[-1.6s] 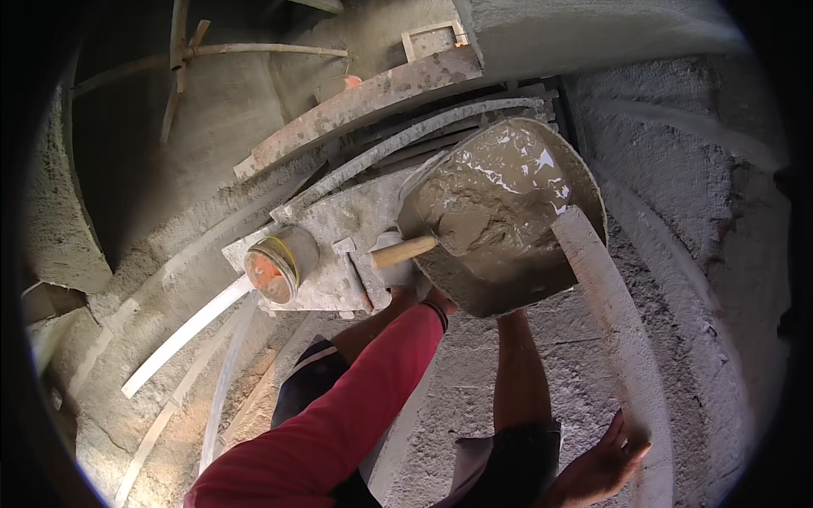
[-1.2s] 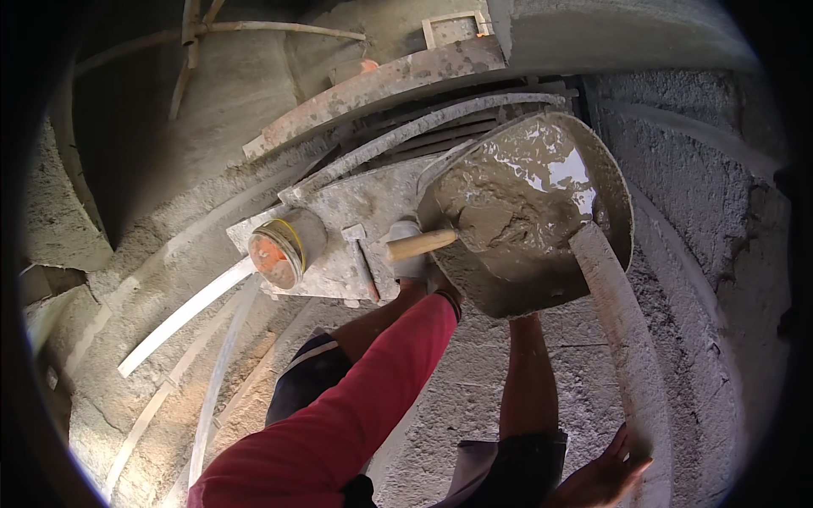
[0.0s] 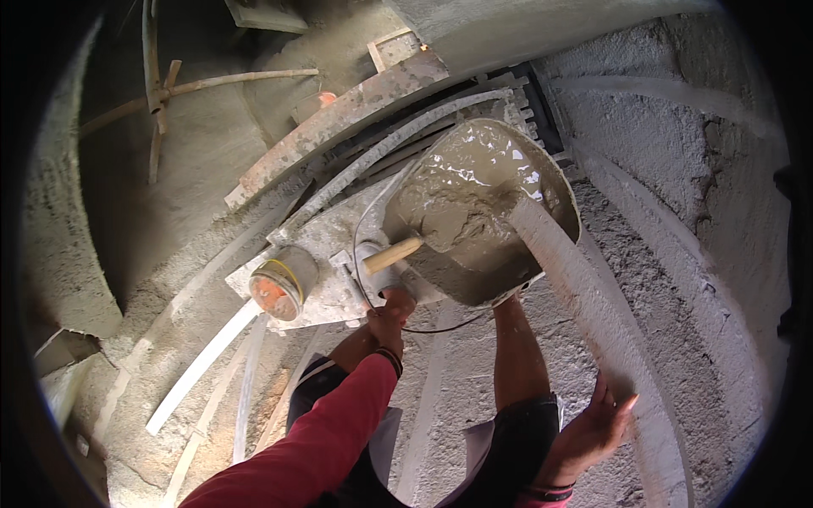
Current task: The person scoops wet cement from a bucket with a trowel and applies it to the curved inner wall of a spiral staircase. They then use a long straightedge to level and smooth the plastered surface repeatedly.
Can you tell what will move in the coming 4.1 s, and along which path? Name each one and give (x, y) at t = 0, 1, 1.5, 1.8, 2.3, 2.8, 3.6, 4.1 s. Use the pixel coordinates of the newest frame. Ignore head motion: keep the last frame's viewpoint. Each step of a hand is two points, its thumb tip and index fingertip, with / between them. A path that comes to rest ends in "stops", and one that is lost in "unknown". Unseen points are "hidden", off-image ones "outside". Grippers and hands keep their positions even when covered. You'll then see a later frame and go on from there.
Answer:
long metal straightedge: (616, 337) (672, 463) (710, 474) hidden hidden (724, 391) (706, 212) (692, 145)
square cement bucket with wire handle: (481, 212) (452, 236) (346, 255) (330, 271) (362, 273) (374, 278) (393, 286) (393, 286)
left hand: (385, 304)/(394, 305) (391, 347)/(426, 328) (292, 346)/(319, 334) (283, 358)/(306, 346) (326, 345)/(338, 340) (495, 258)/(478, 219) (697, 101)/(683, 92) (671, 56)/(661, 51)
right hand: (635, 407)/(627, 378) (664, 501)/(669, 472) (701, 499)/(709, 471) unknown

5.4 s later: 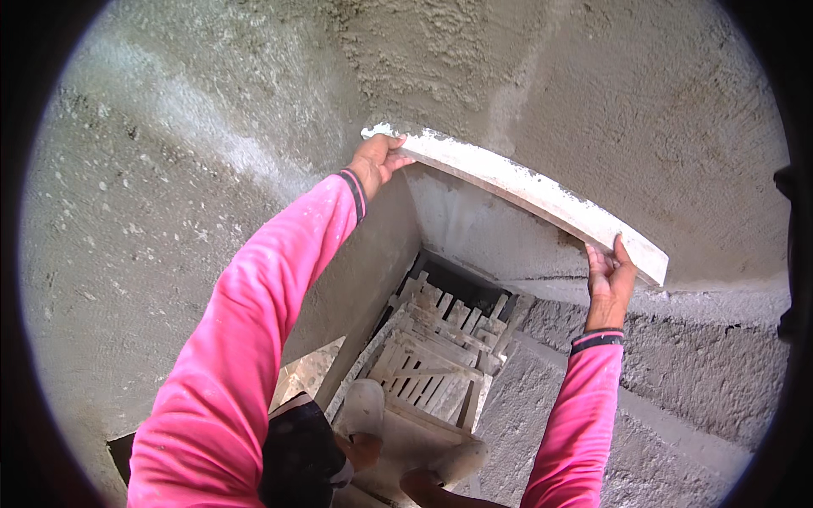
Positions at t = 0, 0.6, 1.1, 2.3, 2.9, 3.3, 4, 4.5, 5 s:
long metal straightedge: (526, 185) (532, 176) (559, 133) (685, 13) hidden hidden hidden hidden hidden
left hand: (403, 136)/(403, 136) (400, 117)/(397, 119) (380, 54)/(378, 64) outside unknown
right hand: (620, 237)/(615, 234) (634, 230)/(627, 226) (680, 217)/(668, 213) unknown

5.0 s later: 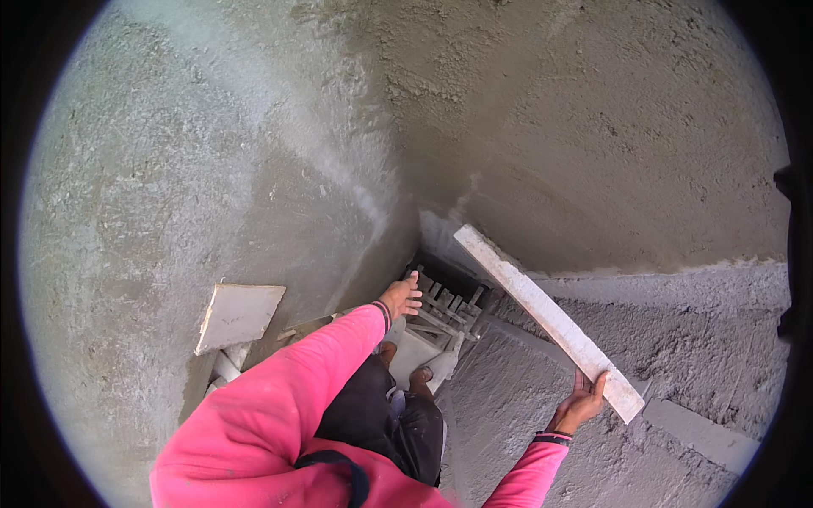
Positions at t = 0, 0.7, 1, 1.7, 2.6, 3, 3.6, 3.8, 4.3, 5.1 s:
long metal straightedge: (549, 317) (491, 218) (486, 219) (486, 208) (492, 200) (504, 197) (502, 194) (509, 187) (513, 177) (553, 148)
left hand: (417, 272)/(416, 286) (424, 190)/(426, 191) (425, 191)/(425, 191) (417, 172)/(416, 173) (417, 162)/(415, 164) (419, 152)/(418, 153) (414, 154)/(412, 154) (413, 144)/(411, 146) (420, 130)/(420, 135) (438, 94)/(438, 100)
right hand: (607, 375)/(606, 370) (553, 242)/(550, 242) (541, 241)/(539, 241) (550, 237)/(547, 237) (562, 232)/(558, 233) (580, 234)/(576, 234) (575, 224)/(572, 225) (589, 226)/(586, 226) (607, 227)/(601, 228) (667, 222)/(659, 221)

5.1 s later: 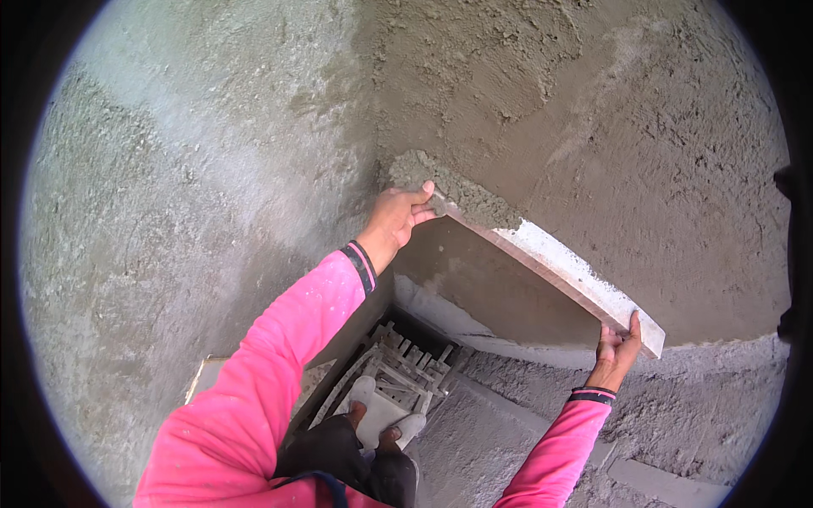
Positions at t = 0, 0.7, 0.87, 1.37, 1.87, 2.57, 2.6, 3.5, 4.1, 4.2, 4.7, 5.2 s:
long metal straightedge: (533, 248) (516, 468) outside outside outside (484, 295) (481, 295) (480, 273) (504, 254) (509, 249) (545, 226) (577, 255)
left hand: (428, 187)/(427, 191) (478, 408)/(469, 385) (438, 463)/(449, 440) (387, 364)/(393, 340) (379, 393)/(375, 369) (393, 258)/(396, 263) (393, 257)/(395, 261) (396, 225)/(396, 228) (397, 199)/(399, 198) (398, 193)/(399, 193) (403, 148)/(403, 149) (426, 140)/(428, 142)
right hand: (637, 311)/(630, 307) outside outside outside outside (544, 319)/(541, 322) (541, 318)/(538, 320) (546, 300)/(544, 299) (589, 290)/(585, 289) (597, 288)/(593, 286) (638, 272)/(632, 270) (660, 344)/(651, 329)

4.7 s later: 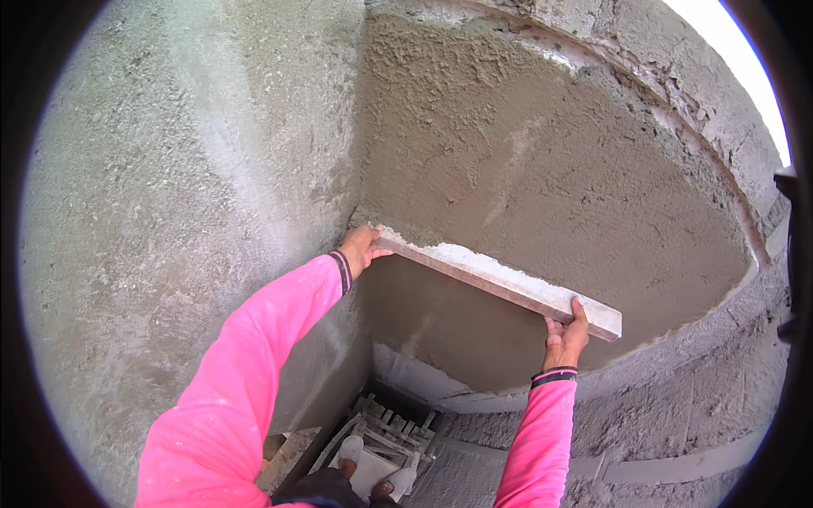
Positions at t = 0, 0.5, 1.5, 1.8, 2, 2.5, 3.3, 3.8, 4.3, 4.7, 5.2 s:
long metal straightedge: (493, 277) (514, 291) outside outside outside (491, 425) (432, 361) (431, 358) (431, 352) (433, 346) (442, 333)
left hand: (381, 227)/(380, 228) (398, 220)/(400, 222) (375, 428)/(371, 424) (375, 437)/(372, 430) (371, 445)/(368, 438) (365, 413)/(366, 421) (377, 336)/(377, 336) (377, 329)/(375, 328) (371, 318)/(369, 316) (370, 310)/(368, 309) (368, 292)/(367, 292)
right hand: (575, 298)/(573, 299) (605, 348)/(598, 340) outside outside outside (534, 439)/(536, 441) (473, 376)/(473, 376) (474, 373)/(473, 373) (476, 368)/(476, 367) (483, 365)/(482, 364) (501, 355)/(501, 353)

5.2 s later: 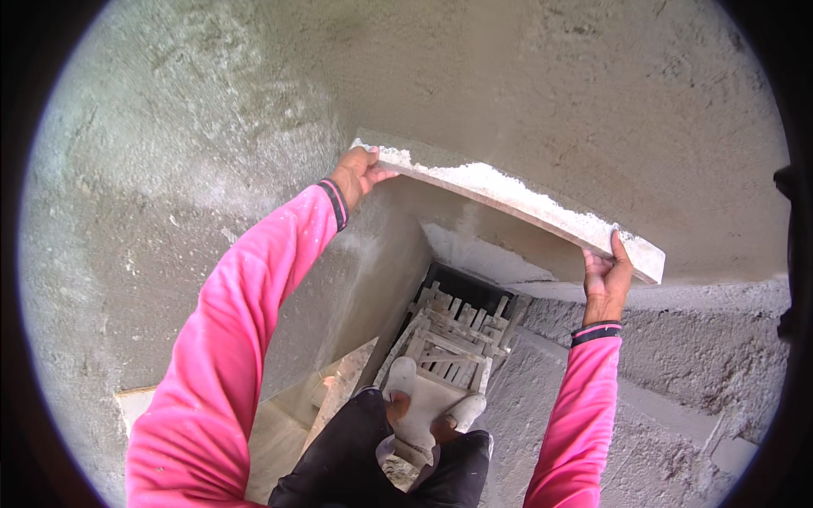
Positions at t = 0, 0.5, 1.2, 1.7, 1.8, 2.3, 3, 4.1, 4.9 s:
long metal straightedge: (513, 197) (551, 129) hidden outside outside outside outside (605, 55) outside
left hand: (377, 147)/(378, 149) (343, 75)/(349, 82) unknown
right hand: (616, 233)/(612, 229) (700, 194)/(686, 192) unknown

